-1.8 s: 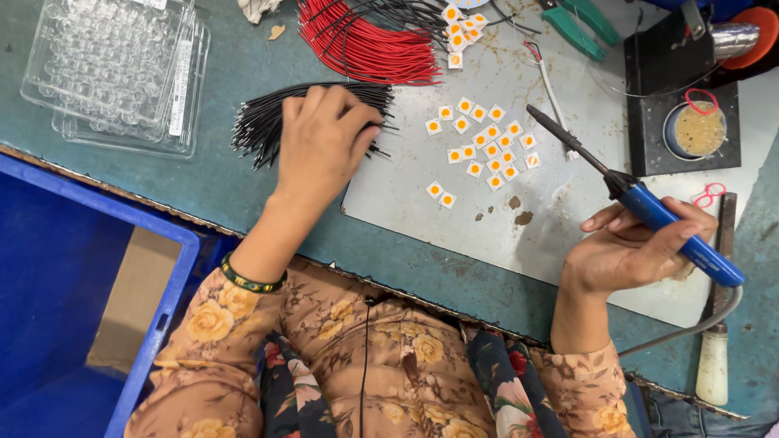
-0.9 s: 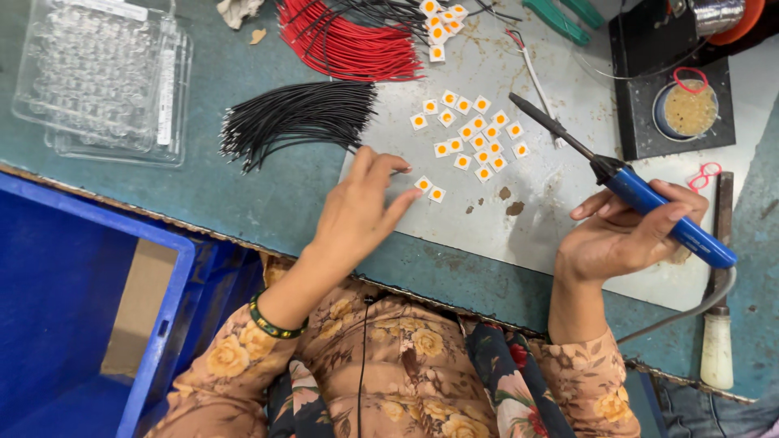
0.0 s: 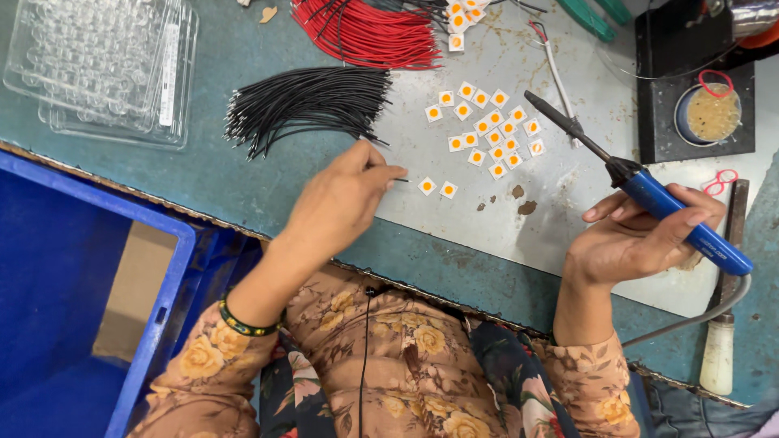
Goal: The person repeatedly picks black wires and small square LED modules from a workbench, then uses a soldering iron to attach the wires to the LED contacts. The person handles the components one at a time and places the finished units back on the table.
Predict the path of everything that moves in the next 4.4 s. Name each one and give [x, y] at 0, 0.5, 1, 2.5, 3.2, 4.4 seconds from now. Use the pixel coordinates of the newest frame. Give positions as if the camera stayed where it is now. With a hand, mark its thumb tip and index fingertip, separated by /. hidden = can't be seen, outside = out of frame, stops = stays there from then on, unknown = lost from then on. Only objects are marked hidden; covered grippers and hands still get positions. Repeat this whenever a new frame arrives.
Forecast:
blue soldering iron: [638, 186] [615, 190] [511, 247] [480, 243] [496, 247] [577, 227]
black wire: [359, 172] [334, 169] [326, 177] [333, 178] stops
left hand: [387, 187]/[403, 171] [395, 198]/[390, 190] [392, 199]/[385, 194] stops
right hand: [710, 216]/[671, 197] [683, 220]/[659, 201] [542, 284]/[559, 253] [493, 265]/[510, 248] [516, 273]/[535, 253] [611, 264]/[627, 236]

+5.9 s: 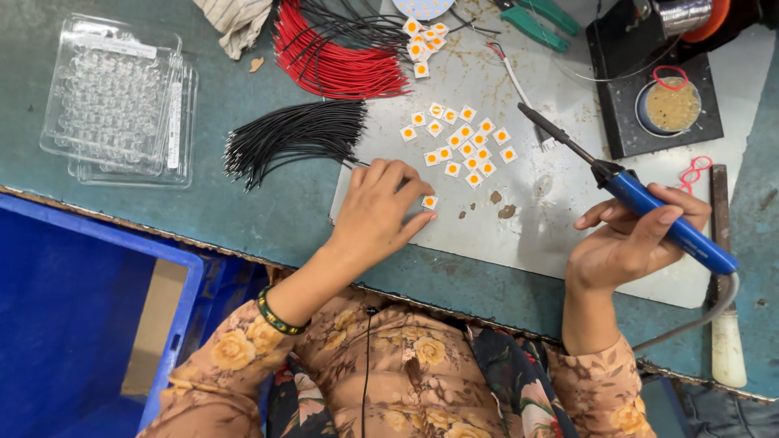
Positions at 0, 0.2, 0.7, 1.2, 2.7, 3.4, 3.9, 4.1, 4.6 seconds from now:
blue soldering iron: [624, 187] [625, 190] [629, 189] [634, 192] [517, 241] [501, 241] stops
left hand: [430, 217]/[428, 195] [432, 216]/[436, 200] [342, 129]/[339, 112] [357, 120]/[352, 113] [401, 208]/[398, 202] stops
right hand: [693, 207]/[665, 188] [693, 205]/[659, 192] [690, 214]/[661, 195] [697, 216]/[666, 198] [550, 270]/[562, 240] [530, 267]/[544, 241] [527, 266]/[541, 242] stops

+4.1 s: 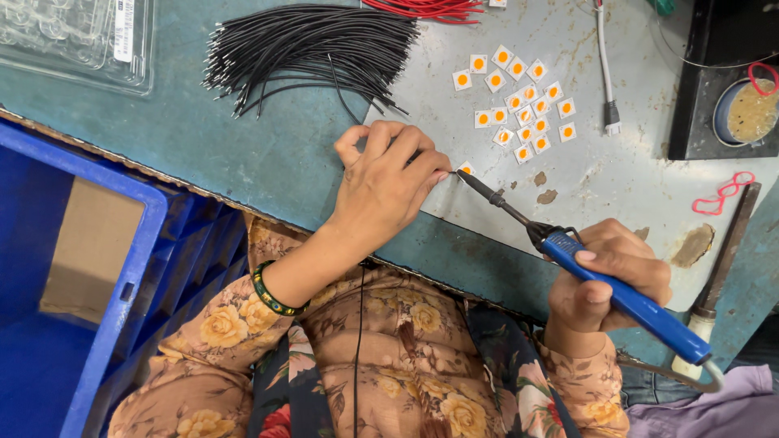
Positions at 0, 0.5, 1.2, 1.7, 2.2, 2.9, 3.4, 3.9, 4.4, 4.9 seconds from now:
blue soldering iron: [561, 247] [560, 248] [535, 253] [558, 246] [546, 244] [625, 259] [676, 196] [710, 202] [723, 207] [727, 204]
square white and yellow LED module: [466, 170] [466, 170] [466, 170] [466, 170] [466, 170] [466, 170] [467, 170] outside outside hidden
left hand: [443, 173]/[444, 167] [442, 175]/[443, 170] [441, 174]/[441, 171] [441, 174]/[441, 170] [443, 174]/[442, 169] [442, 172]/[442, 168] [445, 179]/[445, 172] outside outside [537, 142]/[566, 134]
right hand: [597, 288]/[606, 255] [597, 289]/[608, 259] [546, 282]/[563, 264] [592, 282]/[612, 257] [576, 273]/[596, 251] [680, 296]/[688, 273] [695, 245]/[709, 217] [731, 261]/[735, 224] [749, 265]/[735, 225] [764, 258]/[744, 222]

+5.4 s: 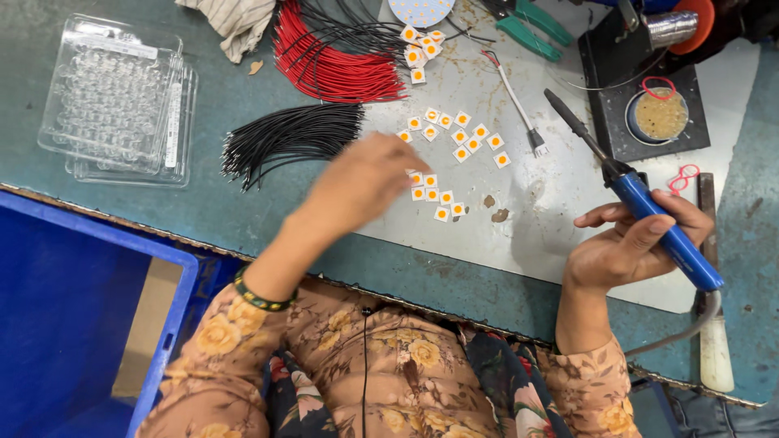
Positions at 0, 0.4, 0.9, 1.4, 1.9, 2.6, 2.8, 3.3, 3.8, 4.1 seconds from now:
blue soldering iron: [629, 190] [620, 179] [620, 180] [611, 183] [611, 184] [539, 224] [526, 228] [520, 229] [529, 232] [520, 233]
black wire: hidden hidden [304, 131] [304, 131] [303, 137] [356, 220] stops
left hand: [410, 185]/[423, 171] [314, 113]/[302, 87] [321, 142]/[318, 126] [332, 132]/[324, 132] [333, 130]/[325, 127] [409, 223]/[403, 218] [406, 221]/[402, 216] [410, 222]/[405, 217] [406, 219]/[402, 216] [406, 216]/[402, 210]
right hand: [679, 219]/[666, 194] [662, 213]/[652, 192] [664, 210]/[650, 190] [669, 205]/[654, 182] [659, 211]/[646, 189] [588, 236]/[585, 218] [561, 250]/[568, 225] [558, 247]/[564, 226] [569, 246]/[572, 228] [558, 250]/[566, 230]

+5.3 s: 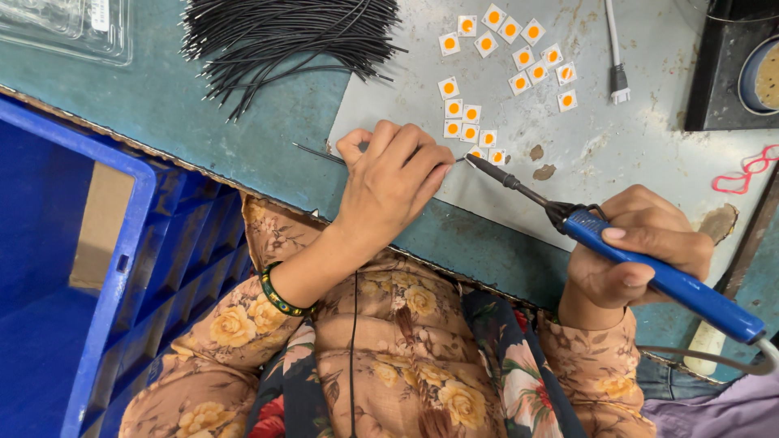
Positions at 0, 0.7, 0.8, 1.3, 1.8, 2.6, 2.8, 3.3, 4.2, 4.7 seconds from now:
blue soldering iron: [588, 229] [556, 232] [548, 233] [567, 241] [592, 238] [732, 166] [723, 160] [753, 180] [750, 172] [746, 170]
black wire: hidden hidden hidden hidden hidden hidden hidden hidden [414, 91] [433, 152]
right hand: [635, 274]/[642, 233] [587, 269]/[599, 235] [572, 265]/[588, 237] [616, 267]/[634, 249] [647, 273]/[659, 244] outside/[756, 187] outside/[748, 179] outside outside outside

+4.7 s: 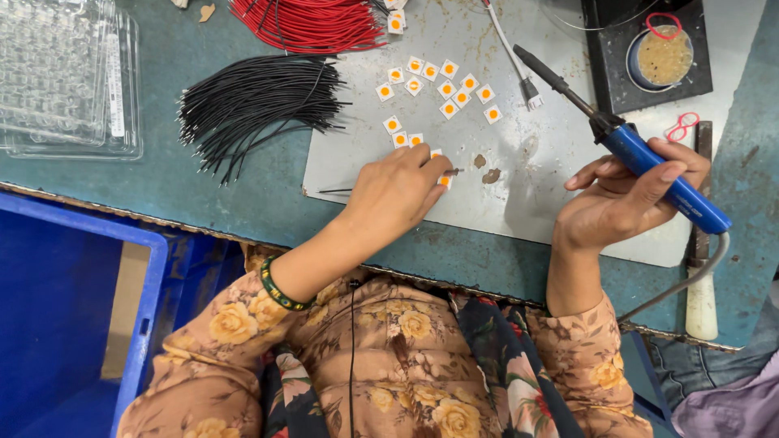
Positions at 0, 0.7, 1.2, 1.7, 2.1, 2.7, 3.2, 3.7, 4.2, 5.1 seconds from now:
blue soldering iron: [623, 142] [612, 149] [552, 235] [511, 241] [504, 239] [489, 238] [460, 233] [500, 235] [494, 234] [465, 247]
black wire: [389, 184] [332, 153] [348, 208] stops
square white and yellow LED module: [444, 181] [439, 198] stops
left hand: [442, 192]/[445, 172] [397, 176]/[407, 165] [405, 209]/[403, 201] stops
right hand: [709, 155]/[668, 136] [677, 172]/[640, 154] [598, 262]/[607, 240] [544, 273]/[554, 242] [533, 268]/[538, 240] [512, 262]/[523, 240] [468, 240]/[490, 237] [531, 241]/[548, 235] [521, 240]/[539, 235] [476, 255]/[494, 251]

